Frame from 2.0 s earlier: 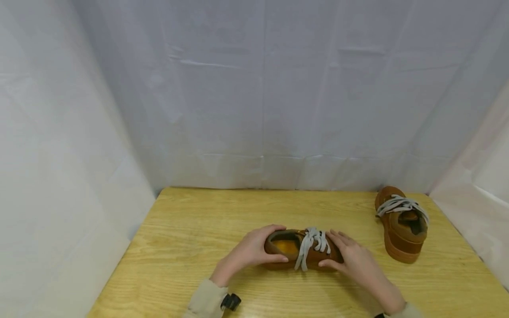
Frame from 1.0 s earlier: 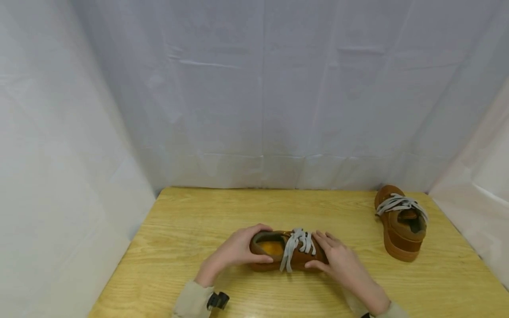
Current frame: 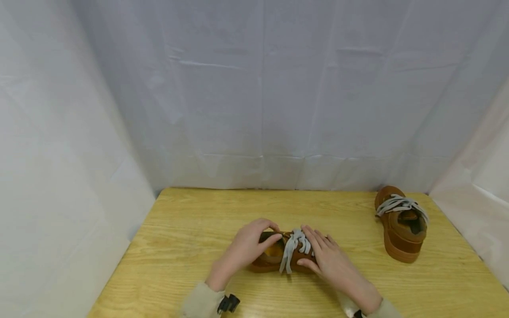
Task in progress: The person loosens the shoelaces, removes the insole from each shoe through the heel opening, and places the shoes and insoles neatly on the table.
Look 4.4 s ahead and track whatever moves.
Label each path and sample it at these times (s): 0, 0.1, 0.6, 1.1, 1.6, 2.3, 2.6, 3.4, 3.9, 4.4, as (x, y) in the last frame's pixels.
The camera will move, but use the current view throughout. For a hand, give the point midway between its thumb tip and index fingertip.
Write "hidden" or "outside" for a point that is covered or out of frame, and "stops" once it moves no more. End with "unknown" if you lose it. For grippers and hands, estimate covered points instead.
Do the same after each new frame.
left hand: (275, 232) (279, 235) (284, 237) (280, 230) (272, 224) (271, 238) (273, 253) (279, 231) (281, 234) (278, 230)

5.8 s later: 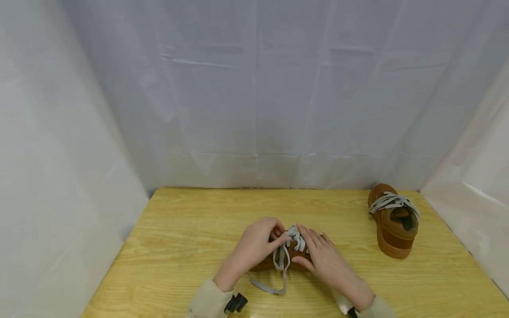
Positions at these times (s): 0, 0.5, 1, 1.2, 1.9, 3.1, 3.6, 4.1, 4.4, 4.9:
grey shoelace: (285, 246) (283, 245) (280, 245) (280, 245) (281, 246) (280, 245) (274, 241) (285, 249) (280, 252) (280, 250)
left hand: (279, 233) (275, 231) (263, 224) (265, 229) (275, 229) (269, 226) (260, 219) (279, 253) (277, 235) (271, 231)

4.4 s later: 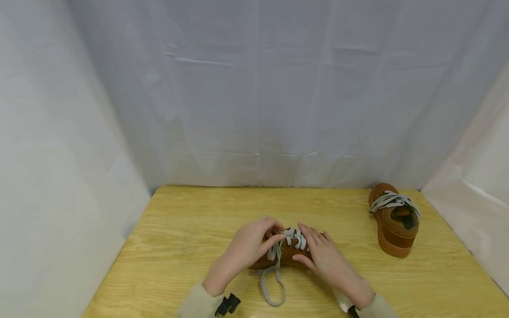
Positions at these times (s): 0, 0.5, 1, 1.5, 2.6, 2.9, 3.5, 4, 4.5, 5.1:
left hand: (278, 233) (273, 229) (276, 201) (276, 200) (284, 229) (283, 232) (285, 236) (289, 243) (280, 234) (274, 222)

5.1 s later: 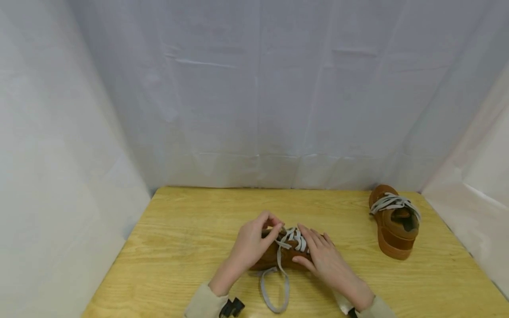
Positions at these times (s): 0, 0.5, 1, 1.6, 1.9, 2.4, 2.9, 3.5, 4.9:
grey shoelace: (283, 247) (283, 248) (283, 251) (285, 251) (286, 252) (287, 252) (287, 253) (289, 266) (286, 252)
left hand: (274, 224) (278, 228) (278, 237) (278, 219) (278, 223) (277, 232) (277, 235) (289, 255) (285, 215)

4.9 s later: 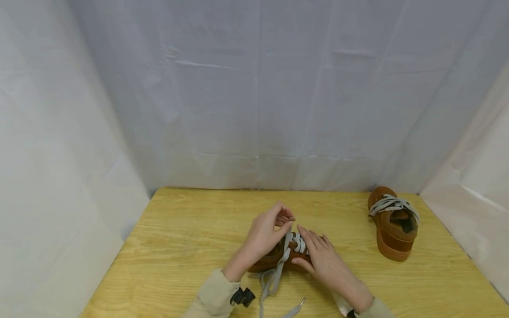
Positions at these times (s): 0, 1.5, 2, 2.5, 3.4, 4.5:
left hand: (285, 217) (282, 217) (280, 244) (279, 210) (280, 222) (271, 219)

